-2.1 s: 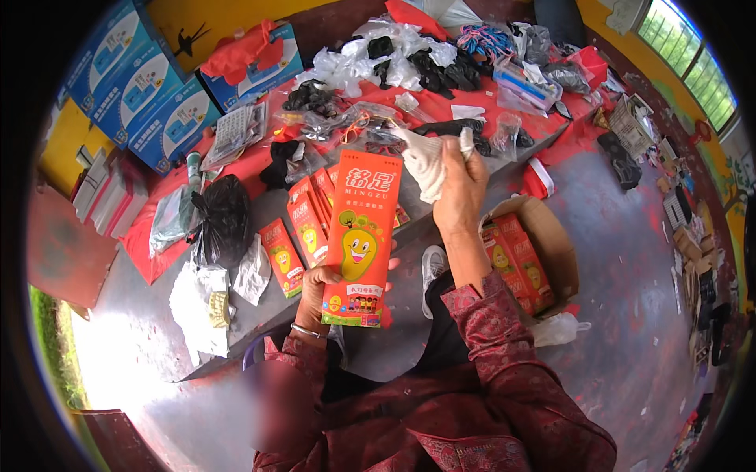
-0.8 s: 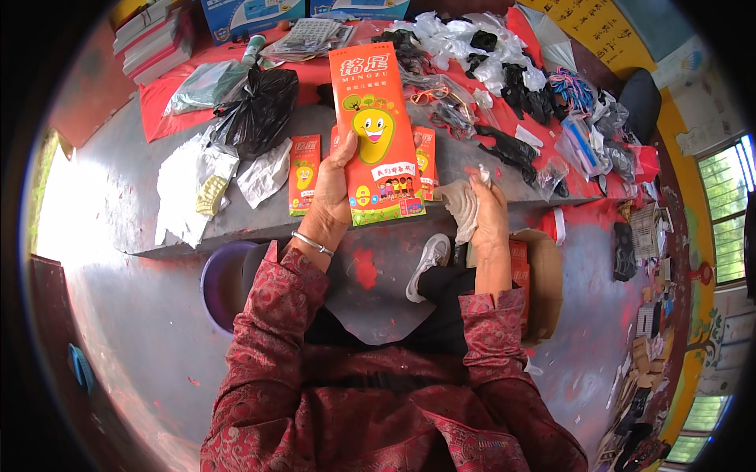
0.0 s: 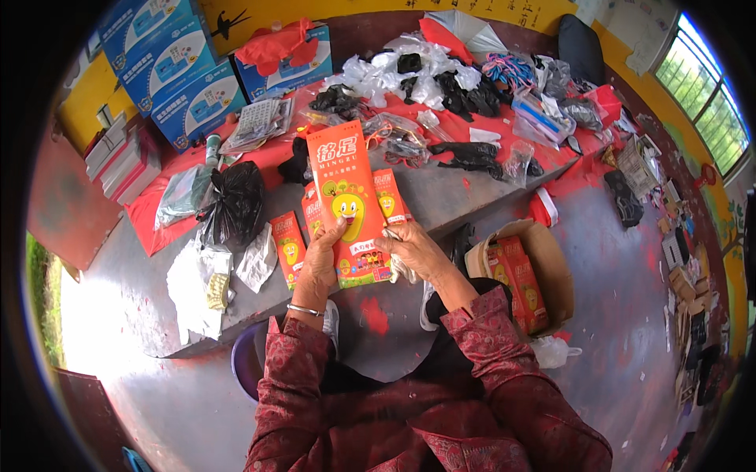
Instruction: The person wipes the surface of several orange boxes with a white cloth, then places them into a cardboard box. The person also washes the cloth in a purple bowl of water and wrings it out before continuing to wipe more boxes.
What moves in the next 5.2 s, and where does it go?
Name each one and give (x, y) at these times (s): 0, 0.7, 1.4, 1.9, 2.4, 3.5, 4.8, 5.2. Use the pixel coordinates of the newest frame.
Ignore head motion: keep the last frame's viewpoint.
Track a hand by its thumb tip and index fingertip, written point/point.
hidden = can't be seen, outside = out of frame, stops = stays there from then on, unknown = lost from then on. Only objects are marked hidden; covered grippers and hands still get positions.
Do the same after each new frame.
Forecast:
white cloth: (400, 264) (424, 224) (419, 240) (570, 259) (548, 293) (522, 309) (344, 264) (352, 266)
flat orange box with cartoon foot: (348, 208) (340, 210) (361, 216) (538, 219) (520, 276) (513, 280) (524, 281) (524, 281)
left hand: (341, 218)/(350, 210) (335, 217)/(340, 209) (343, 218)/(353, 218) (372, 225)/(385, 230) (390, 240)/(392, 247) (384, 267)/(386, 266) (385, 325)/(390, 316) (375, 340)/(381, 322)
right hand: (377, 237)/(376, 246) (424, 199)/(430, 203) (404, 204)/(402, 214) (565, 240)/(569, 235) (542, 277)/(545, 269) (504, 288)/(512, 272) (326, 249)/(340, 245) (333, 247)/(336, 247)

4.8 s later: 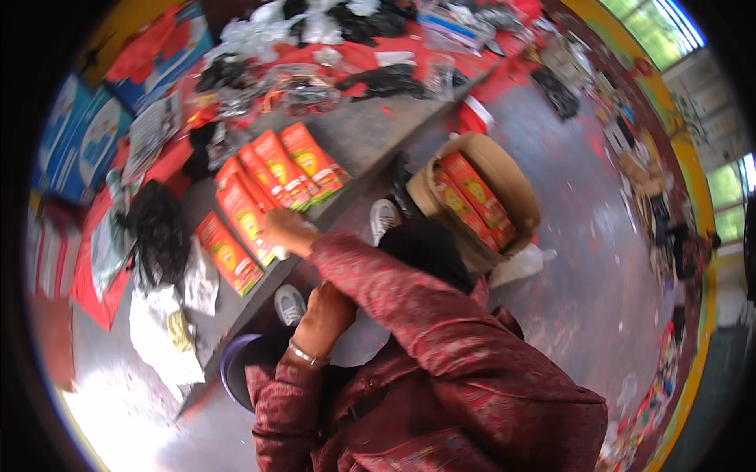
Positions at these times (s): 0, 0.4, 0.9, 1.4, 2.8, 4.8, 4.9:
white cloth: (283, 245) (293, 244) (270, 190) (325, 227) (259, 216) (330, 187) (328, 190)
flat orange box with cartoon foot: (246, 218) (244, 214) (241, 151) (224, 188) (285, 246) (301, 244) (301, 246)
left hand: (352, 299)/(353, 287) (348, 322)/(347, 299) (339, 290)/(332, 286) (170, 245)/(211, 206) (243, 229)/(296, 208) (274, 253)/(252, 202) (265, 252)/(234, 196)
right hand: (259, 238)/(272, 227) (266, 231)/(268, 229) (267, 174)/(274, 173) (286, 205)/(283, 209) (267, 214)/(255, 203) (307, 168)/(319, 173) (304, 176)/(317, 180)

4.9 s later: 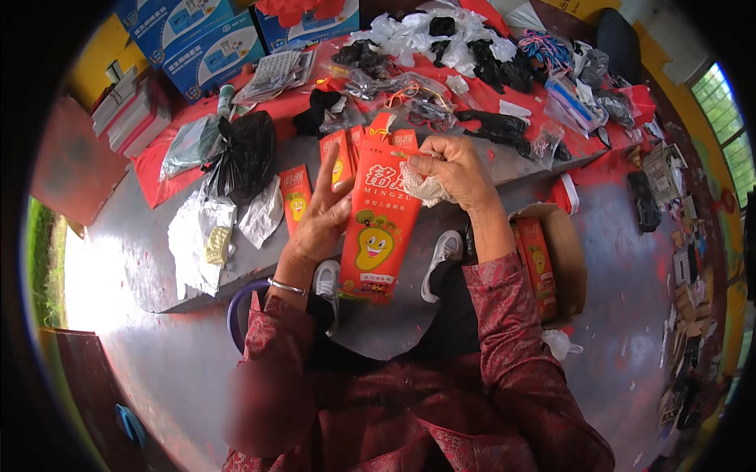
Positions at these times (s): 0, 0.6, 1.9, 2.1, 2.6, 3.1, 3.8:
white cloth: (423, 185) (400, 202) (415, 220) (429, 219) (398, 227) (364, 196) (423, 183)
flat orange box with cartoon foot: (379, 218) (367, 258) (326, 194) (335, 186) (324, 174) (318, 164) (416, 138)
left hand: (352, 204)/(343, 153) (356, 188)/(368, 188) (261, 173)/(278, 160) (260, 171)/(276, 157) (335, 182)/(353, 168) (335, 182)/(353, 171) (321, 191)/(363, 173)
right hand: (409, 165)/(418, 173) (380, 179)/(385, 187) (408, 205)/(420, 206) (409, 188)/(410, 199) (390, 188)/(382, 197) (375, 186)/(377, 177) (429, 143)/(426, 143)

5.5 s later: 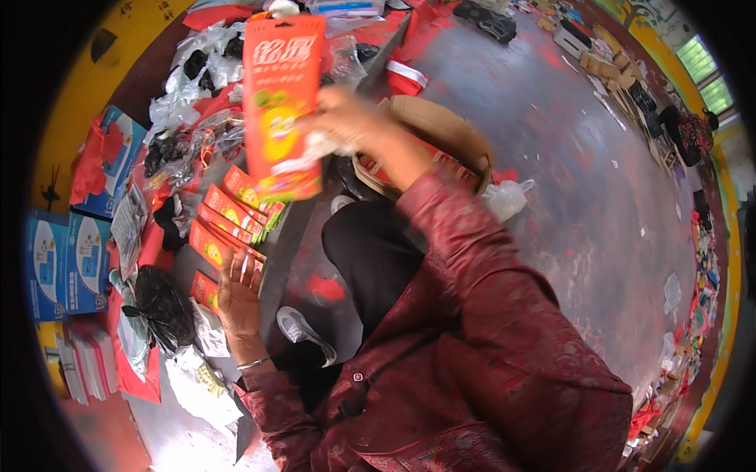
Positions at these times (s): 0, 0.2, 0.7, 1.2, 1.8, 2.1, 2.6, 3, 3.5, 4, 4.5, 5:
white cloth: (325, 144) (457, 110) (447, 193) (447, 197) (441, 175) (327, 135) (244, 246) (247, 214) (240, 238) (240, 247) (254, 223) (279, 264)
flat orange box with cartoon foot: (283, 109) (415, 87) (419, 186) (415, 184) (408, 178) stops
left hand: (223, 281)/(231, 249) (235, 273)/(241, 249) (267, 258)/(270, 245) (277, 255)/(281, 245) (321, 279)/(317, 268) (323, 287)/(314, 271) (229, 263)/(228, 254) (204, 266)/(212, 248) (179, 269)/(190, 237) (219, 268)/(211, 239) (215, 262)/(219, 247) (264, 320)/(262, 307)
right hand: (299, 129)/(292, 119) (427, 98)/(422, 89) (442, 183)/(443, 174) (436, 190)/(444, 181) (423, 167)/(427, 159) (295, 124)/(303, 135) (221, 211)/(219, 221) (252, 134)/(246, 139) (236, 204)/(241, 222) (201, 239)/(192, 228) (240, 180)/(233, 182) (260, 234)/(249, 238)

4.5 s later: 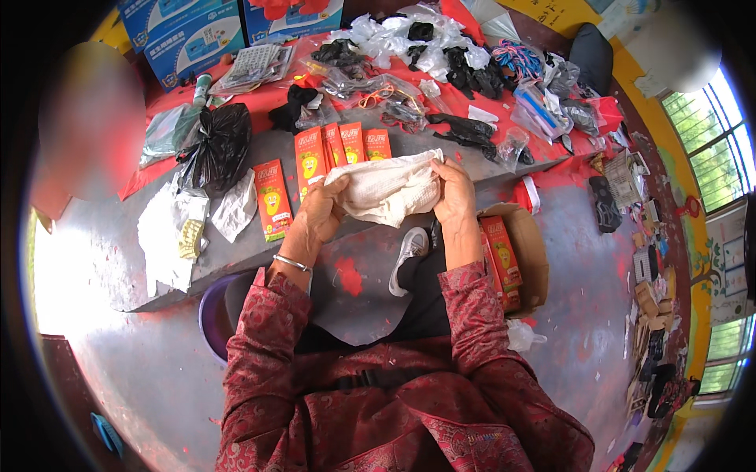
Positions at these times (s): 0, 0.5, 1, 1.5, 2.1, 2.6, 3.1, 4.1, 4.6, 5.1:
white cloth: (386, 188) (388, 235) (161, 293) (171, 299) (194, 333) (249, 339) (249, 339) (250, 332) (204, 346) hidden
left hand: (348, 180)/(358, 174) (361, 261)/(364, 250) (140, 292)/(145, 275) (168, 302)/(152, 290) (178, 325)/(174, 320) (198, 337)/(200, 334) (226, 341)/(211, 324) (247, 367)/(234, 350) (201, 341)/(208, 326) (233, 316)/(238, 318)
right hand: (434, 160)/(427, 155) (435, 211)/(424, 205) (461, 248)/(480, 231) (471, 267)/(470, 266) (473, 263)/(478, 265) (471, 251)/(478, 246) (225, 255)/(232, 249) (253, 327)/(254, 322) (207, 322)/(213, 325) (208, 324)/(219, 324)

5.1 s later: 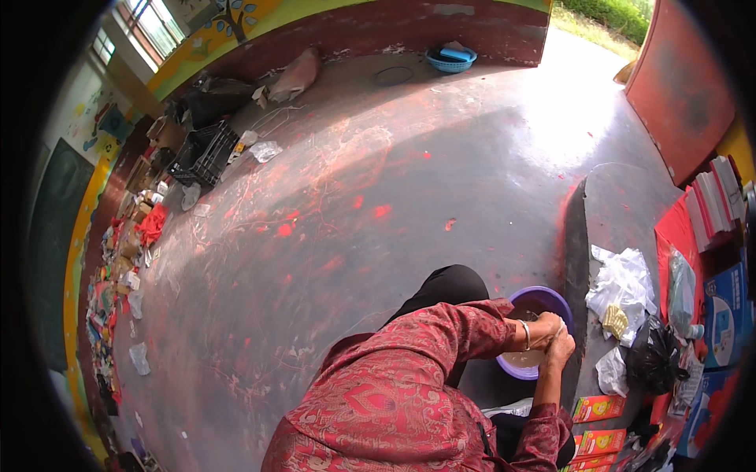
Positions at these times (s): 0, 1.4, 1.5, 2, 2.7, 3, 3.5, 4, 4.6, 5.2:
white cloth: hidden hidden hidden (584, 341) (587, 339) (589, 338) hidden hidden (606, 326) (621, 338)
left hand: (551, 342)/(546, 345) (585, 310)/(588, 326) (578, 298)/(582, 315) (582, 321)/(586, 335) (585, 332)/(593, 343) (593, 318)/(594, 343) (586, 332)/(585, 334) (586, 336)/(587, 334) (600, 313)/(600, 317) (591, 290)/(593, 283)
right hand: (563, 323)/(554, 329) (589, 327)/(587, 314) (574, 327)/(581, 313) (577, 318)/(585, 312) (593, 317)/(608, 311) (587, 320)/(596, 313) (597, 314)/(585, 317) (598, 314)/(588, 312) (595, 326)/(596, 325) (637, 350)/(637, 342)

